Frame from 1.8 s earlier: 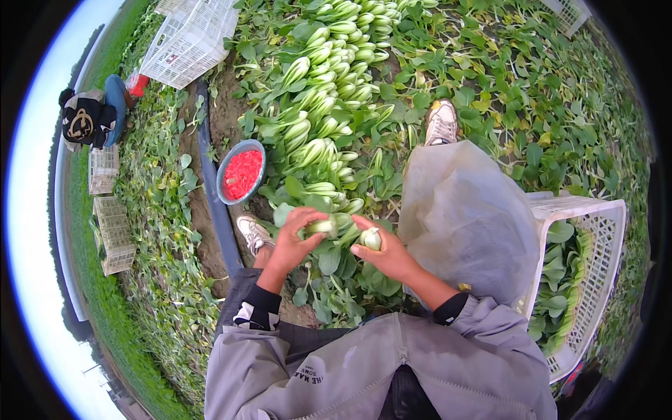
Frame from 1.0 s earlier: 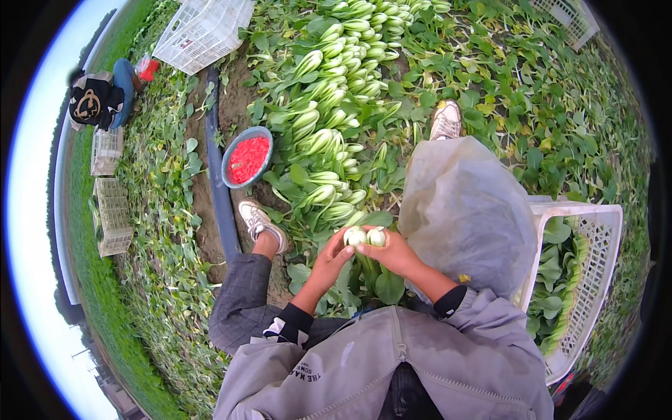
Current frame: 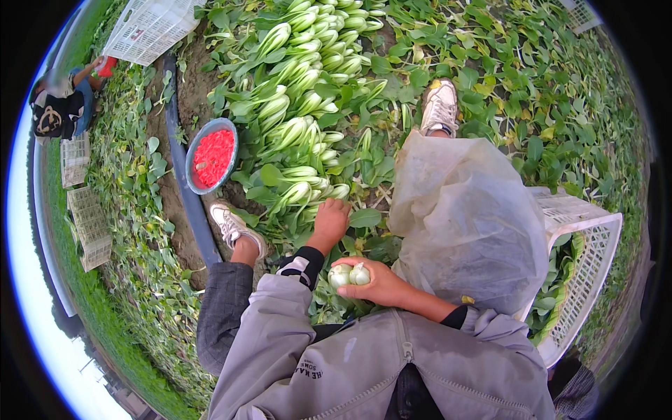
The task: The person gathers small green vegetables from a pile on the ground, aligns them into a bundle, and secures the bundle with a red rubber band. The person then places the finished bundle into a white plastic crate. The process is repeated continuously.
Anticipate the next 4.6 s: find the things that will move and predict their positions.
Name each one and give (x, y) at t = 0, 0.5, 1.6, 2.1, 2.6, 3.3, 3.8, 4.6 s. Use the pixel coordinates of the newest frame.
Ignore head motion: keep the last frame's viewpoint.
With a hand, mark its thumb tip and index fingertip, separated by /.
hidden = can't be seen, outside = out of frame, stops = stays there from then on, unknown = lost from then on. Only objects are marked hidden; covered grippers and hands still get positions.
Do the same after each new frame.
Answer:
bundle of bok choy: (350, 276) (370, 247) (543, 330) (527, 307) (527, 311) (513, 328) (522, 304) (528, 294)
small bok choy: (336, 213) (322, 234) (518, 305) (508, 289) hidden hidden hidden hidden
left hand: (346, 217)/(348, 210) (333, 244)/(322, 221) (529, 337)/(539, 284) (505, 302)/(517, 272) (519, 331)/(531, 314) (500, 333)/(507, 327) (498, 300)/(520, 273) (300, 156)/(297, 144)
right hand: (339, 292)/(335, 266) (355, 256)/(361, 236) (526, 358)/(558, 327) (512, 330)/(546, 303) (509, 301)/(545, 273) (497, 317)/(523, 290) (508, 321)/(541, 288) (513, 301)/(550, 278)

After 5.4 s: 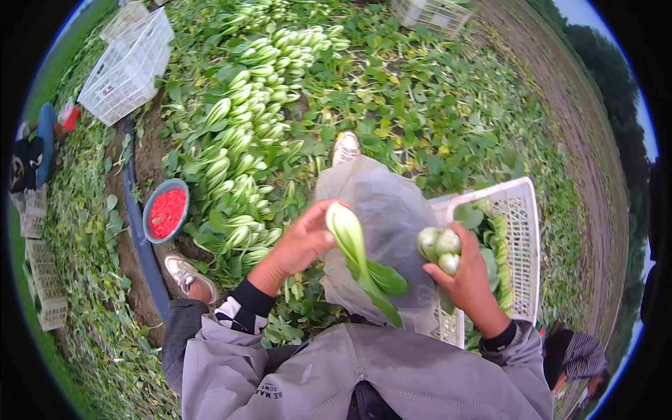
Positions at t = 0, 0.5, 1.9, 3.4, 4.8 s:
bundle of bok choy: (441, 249) (432, 256) (446, 258) (428, 260) (458, 264)
slender bok choy: (355, 247) (419, 262) hidden hidden hidden
small bok choy: hidden hidden (216, 165) (422, 276) hidden
left hand: (334, 237)/(343, 206) (420, 279)/(410, 236) (221, 174)/(215, 157) (413, 286)/(415, 244) (263, 164)/(266, 159)
right hand: (427, 269)/(456, 225) (424, 266)/(441, 225) (430, 280)/(466, 236) (413, 289)/(449, 226) (444, 278)/(477, 243)

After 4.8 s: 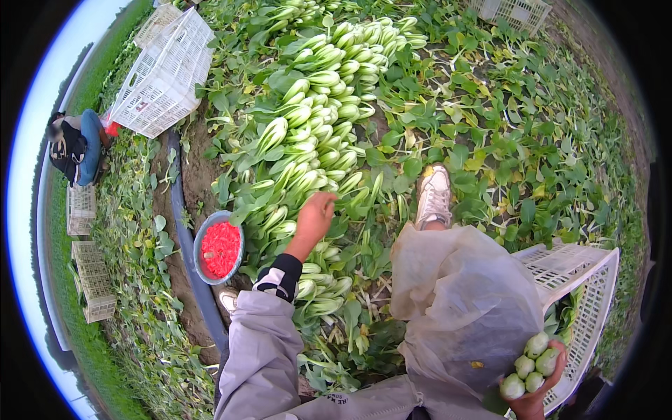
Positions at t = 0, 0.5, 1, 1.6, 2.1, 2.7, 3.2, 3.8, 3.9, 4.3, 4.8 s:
bundle of bok choy: (530, 367) (546, 347) (538, 358) (533, 356) (531, 361) (517, 360) (512, 372) (520, 360) (523, 358) stops
large bok choy: (272, 134) (276, 134) (237, 144) (475, 393) (480, 378) (488, 381) hidden hidden hidden hidden hidden
small bok choy: hidden hidden hidden hidden hidden hidden hidden (304, 285) (304, 285) (304, 285) (287, 273)
left hand: (331, 206)/(334, 198) (282, 144)/(279, 118) (240, 149)/(229, 132) (485, 367)/(492, 336) (495, 353)/(496, 334) (483, 375)/(492, 328) (496, 381)/(501, 334) (329, 296)/(327, 280) (316, 287)/(314, 269) (319, 292)/(312, 278) (291, 269)/(281, 257)
right hand: (513, 376)/(556, 350) (537, 368)/(544, 344) (522, 367)/(547, 344) (511, 379)/(557, 322) (516, 383)/(542, 318) (513, 386)/(539, 314) (506, 401)/(535, 347) (506, 372)/(554, 347) (508, 371)/(558, 344) (509, 372)/(566, 344) (511, 370)/(564, 340)

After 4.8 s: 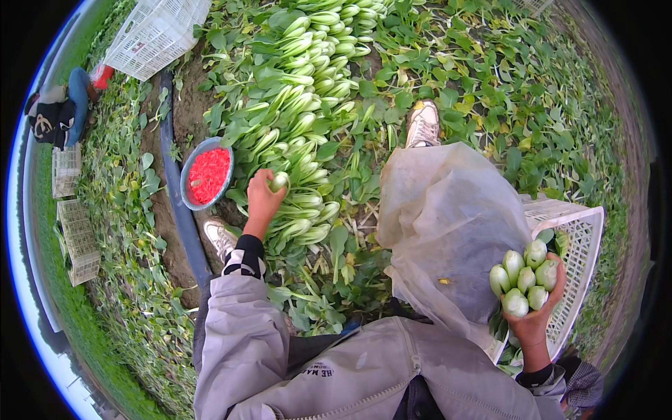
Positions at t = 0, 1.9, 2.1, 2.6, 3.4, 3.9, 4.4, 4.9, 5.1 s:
bundle of bok choy: (524, 279) (495, 304) (498, 306) (504, 306) (504, 306) (502, 294) (530, 278) (526, 284) (531, 285)
left hand: (281, 187)/(273, 173) (499, 263)/(516, 242) (506, 268)/(523, 254) (517, 280)/(529, 253) (521, 268)/(526, 264) (513, 251)/(519, 253) (216, 184)/(218, 179) (227, 186)/(226, 186) (224, 189)/(224, 187)
right hand: (506, 296)/(560, 262) (478, 316)/(530, 296) (480, 313)/(530, 298) (480, 314)/(538, 287) (481, 309)/(542, 291) (482, 301)/(535, 270) (510, 293)/(563, 262) (509, 289)/(549, 252) (514, 289)/(555, 256)

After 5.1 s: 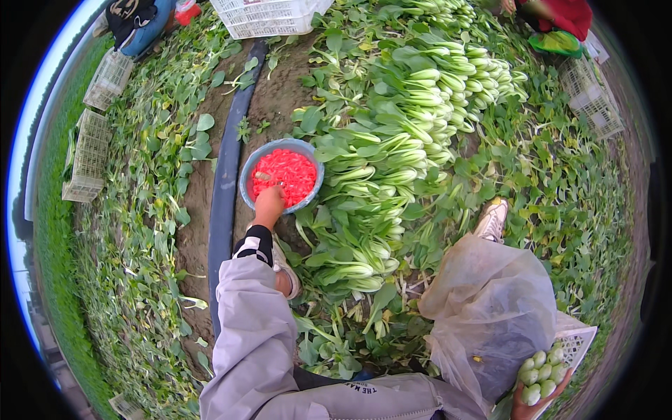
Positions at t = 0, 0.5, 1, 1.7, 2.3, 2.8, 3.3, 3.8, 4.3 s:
bundle of bok choy: (542, 375) (541, 376) (540, 376) (529, 372) (517, 383) (522, 381) (519, 378) (527, 376) (530, 374)
red rubber band: hidden (268, 188) (267, 186) (509, 261) (556, 352) (538, 369) (555, 355) (536, 378) (538, 364)
left hand: (280, 198)/(279, 196) (275, 188)/(275, 188) (272, 184)/(273, 185) (502, 261)/(501, 260) (557, 355)/(559, 351) (526, 392)/(525, 387) (571, 333)/(577, 335) (497, 401)/(501, 407) (519, 359)/(539, 354)
right hand: (529, 377)/(565, 357) (527, 378)/(565, 361) (525, 379)/(566, 362) (508, 379)/(558, 364) (497, 381)/(544, 370) (497, 382)/(547, 366) (499, 381)/(547, 365) (510, 377)/(556, 368) (511, 379)/(557, 366)

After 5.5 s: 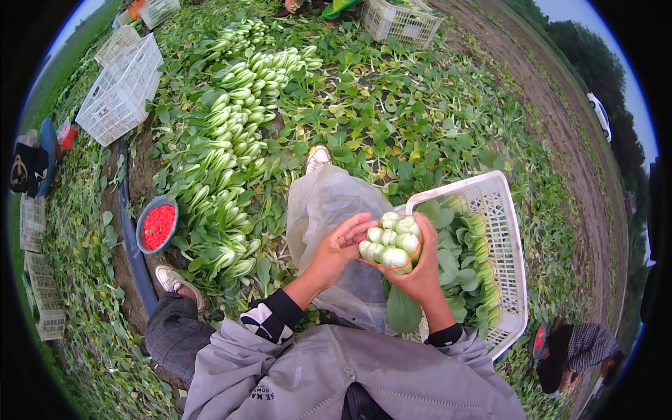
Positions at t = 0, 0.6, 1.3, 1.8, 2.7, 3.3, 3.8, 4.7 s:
bundle of bok choy: (392, 244) (400, 243) (396, 242) (391, 238) (380, 274) (375, 278) (370, 271) (424, 276)
red rubber band: (388, 267) (397, 266) (396, 259) (385, 238) (358, 240) (346, 237) (343, 235) hidden
left hand: (364, 250)/(369, 216) (371, 241)/(379, 226) (374, 218)/(373, 198) (368, 253)/(360, 239) (355, 256)/(347, 240) (343, 252)/(337, 242) (340, 243)/(328, 221) (418, 218)/(442, 227)
right hand: (382, 265)/(419, 217) (388, 271)/(425, 215) (380, 264)/(425, 215) (371, 250)/(422, 209) (379, 259)/(385, 221) (364, 235)/(364, 223) (366, 237)/(368, 214) (378, 302)/(461, 255)

